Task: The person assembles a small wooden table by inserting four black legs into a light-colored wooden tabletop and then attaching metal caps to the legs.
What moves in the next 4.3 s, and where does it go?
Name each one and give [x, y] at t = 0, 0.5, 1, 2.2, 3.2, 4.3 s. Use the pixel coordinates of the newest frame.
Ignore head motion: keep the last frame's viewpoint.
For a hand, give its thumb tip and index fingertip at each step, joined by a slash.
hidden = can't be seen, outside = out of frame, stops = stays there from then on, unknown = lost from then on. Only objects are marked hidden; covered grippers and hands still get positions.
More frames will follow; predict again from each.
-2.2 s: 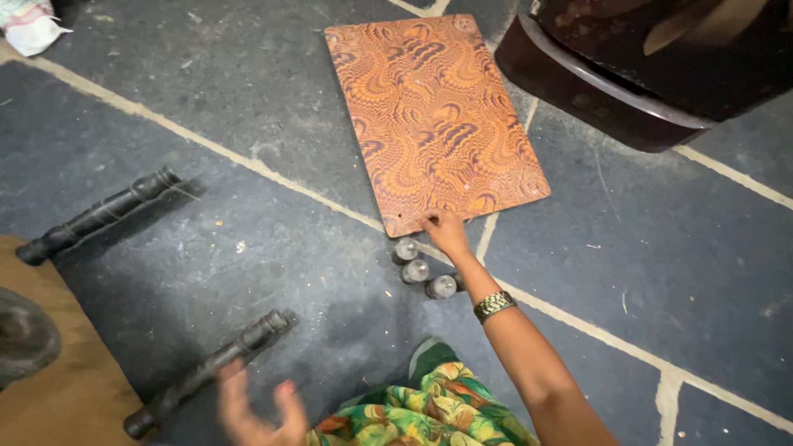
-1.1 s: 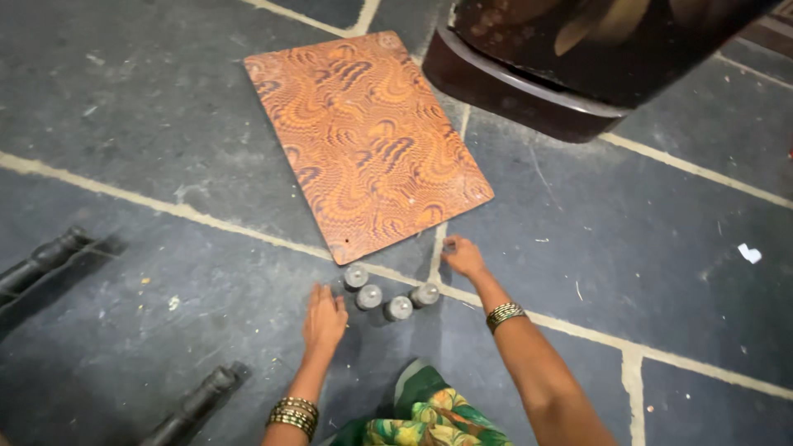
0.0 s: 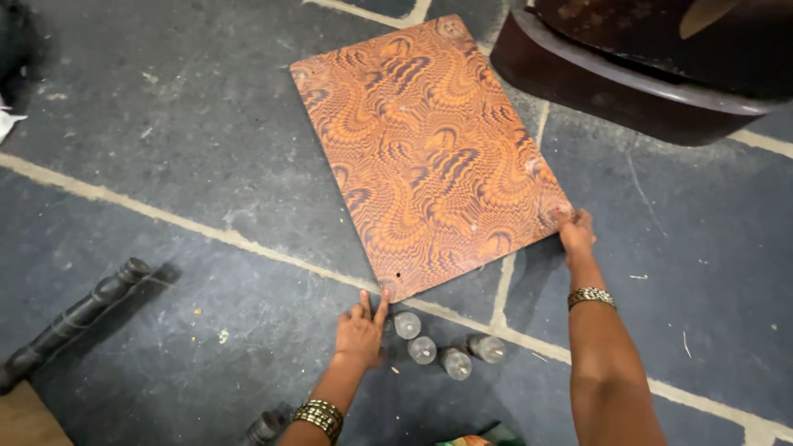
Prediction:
orange patterned wooden board: [425, 155] [435, 161] [434, 161] [332, 295] [302, 332] [148, 441]
left hand: [381, 357]/[383, 290] [367, 347]/[380, 291] [375, 355]/[374, 301] [468, 413]/[393, 352] [436, 392]/[389, 368] [350, 438]/[298, 442]
right hand: [555, 213]/[580, 210] [562, 210]/[563, 216] [578, 186]/[597, 188] [458, 399]/[512, 413] outside outside

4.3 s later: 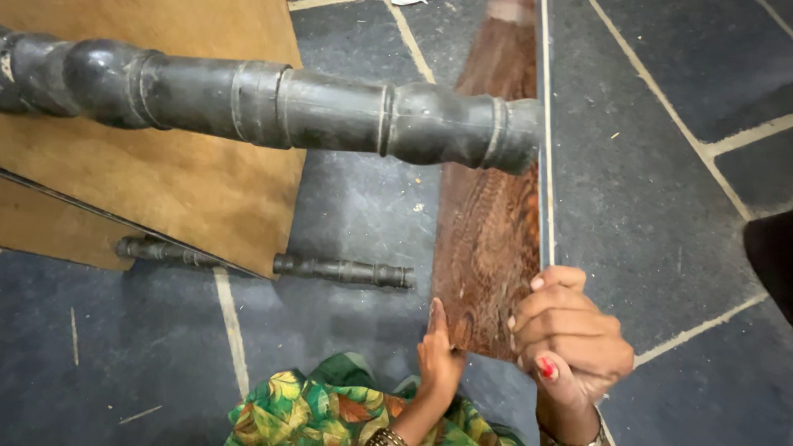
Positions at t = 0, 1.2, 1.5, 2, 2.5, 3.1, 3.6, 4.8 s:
orange patterned wooden board: [492, 198] [475, 210] [474, 208] [485, 98] [490, 116] [517, 128] [537, 146] [589, 170]
left hand: [464, 327]/[432, 298] [436, 312]/[428, 302] [437, 304]/[427, 295] [472, 285]/[441, 252] [464, 306]/[448, 248] [462, 309]/[431, 272] [447, 297]/[427, 278] [441, 339]/[433, 315]
right hand: [536, 353]/[524, 359] [531, 272]/[514, 280] [544, 262]/[524, 269] [527, 252]/[507, 251] [472, 258]/[525, 228] [535, 244]/[550, 232] [558, 212]/[576, 191] [656, 250]/[675, 250]

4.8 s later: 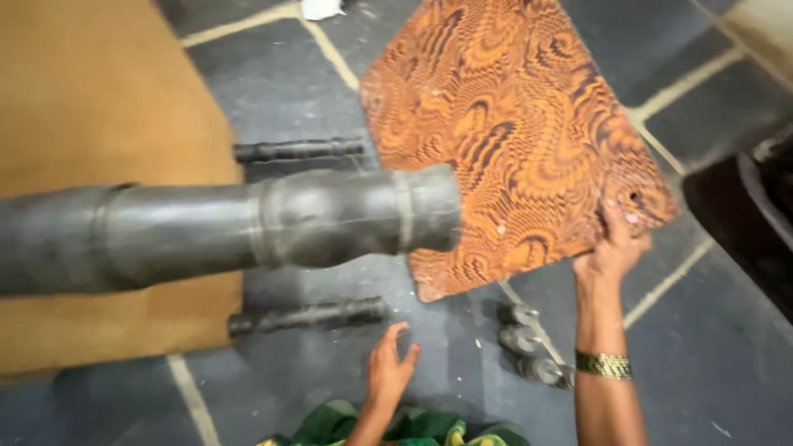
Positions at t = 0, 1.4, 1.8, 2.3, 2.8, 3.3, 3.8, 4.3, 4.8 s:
orange patterned wooden board: [506, 139] [457, 174] [447, 171] [453, 173] [464, 198] stops
two-tier wooden table with black legs: [87, 173] [87, 173] [87, 173] [87, 173] [87, 173] [87, 173] [87, 173] [87, 173] [156, 163]
left hand: [418, 347]/[404, 323] [411, 369]/[400, 339] [409, 370]/[398, 336] [419, 365]/[406, 334] [434, 376]/[413, 336] [345, 342]/[341, 328] [157, 373]/[120, 378] [156, 366]/[148, 375] [170, 379]/[160, 387]
right hand: [607, 200]/[627, 194] [562, 240]/[553, 236] [562, 241]/[557, 242] [568, 234]/[559, 235] [551, 195]/[546, 191] [448, 224]/[438, 210] [308, 365]/[300, 276] outside/[181, 262] [71, 319]/[107, 197]

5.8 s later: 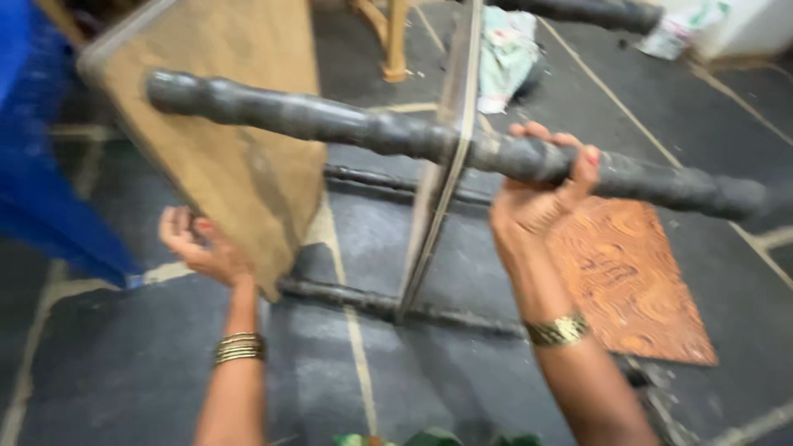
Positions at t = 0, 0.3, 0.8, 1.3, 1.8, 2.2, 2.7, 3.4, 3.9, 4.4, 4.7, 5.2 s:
two-tier wooden table with black legs: [446, 161] [433, 161] [429, 183] [488, 194] [508, 191] [436, 225] [403, 209] [334, 161] [332, 157] [347, 158] [349, 160] [355, 158]
left hand: [205, 220]/[169, 209] [212, 217]/[218, 227] [216, 224]/[215, 234] [247, 212]/[246, 231] [271, 194]/[258, 204] [356, 280]/[291, 174] [367, 259]/[363, 228] [275, 207]/[241, 178] [245, 197]/[219, 191] [252, 201]/[243, 210] [253, 209]/[249, 219] [254, 215]/[246, 222]
right hand: [595, 152]/[571, 141] [607, 130]/[573, 133] [612, 135]/[588, 144] [751, 102]/[727, 114] outside outside [390, 50]/outside [356, 339]/[347, 245] [433, 251]/[393, 208] [438, 224]/[391, 192] stops

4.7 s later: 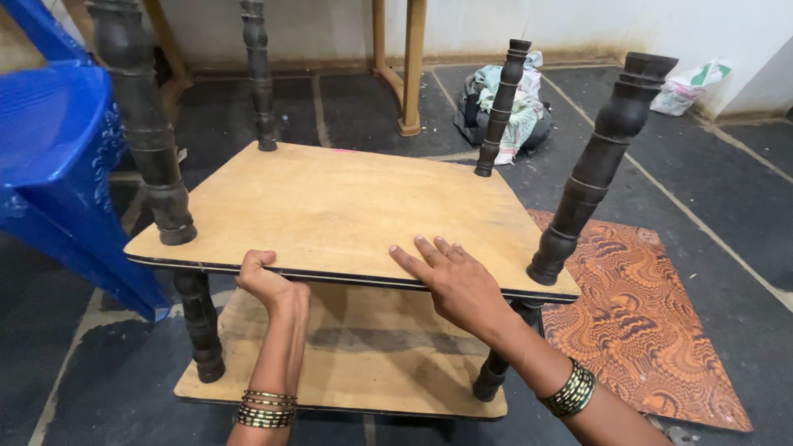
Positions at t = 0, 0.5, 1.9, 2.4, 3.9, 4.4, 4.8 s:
two-tier wooden table with black legs: [359, 213] [365, 213] [364, 230] [375, 218] [365, 227] [366, 227] [374, 218]
left hand: [266, 254]/[262, 263] [267, 260]/[258, 266] [322, 321]/[333, 314] [458, 309]/[456, 276] [415, 305]/[419, 264] [419, 315]/[421, 269] [414, 319]/[424, 269]
right hand: [441, 278]/[395, 245] [438, 278]/[393, 249] [474, 307]/[428, 268] [455, 280]/[444, 246] [603, 200]/[641, 192] [568, 208]/[582, 198] [584, 220]/[599, 206]

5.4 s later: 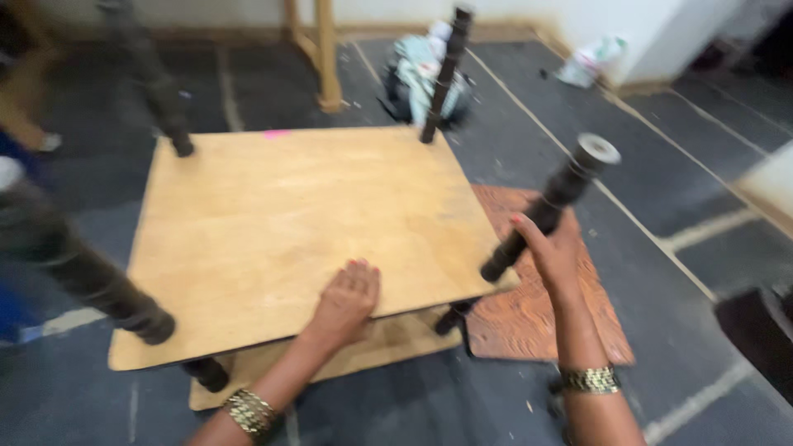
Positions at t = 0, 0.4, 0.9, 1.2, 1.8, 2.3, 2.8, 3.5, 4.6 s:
orange patterned wooden board: [539, 273] [539, 273] [539, 273] [539, 273] [555, 251] [644, 254] [788, 303] outside [772, 259]
two-tier wooden table with black legs: [307, 229] [289, 235] stops
left hand: [364, 309]/[372, 267] [450, 350]/[436, 325] [512, 379]/[487, 351] [500, 376]/[476, 338] [501, 352]/[462, 325] [519, 342]/[514, 309] [596, 306]/[571, 276] [651, 266]/[628, 257] [680, 302]/[643, 286]
right hand: [516, 217]/[536, 205] [576, 245]/[570, 240] [585, 298]/[581, 295] [602, 334]/[628, 339] [619, 335]/[618, 348] [745, 332]/[742, 325] outside outside [545, 324]/[526, 317]

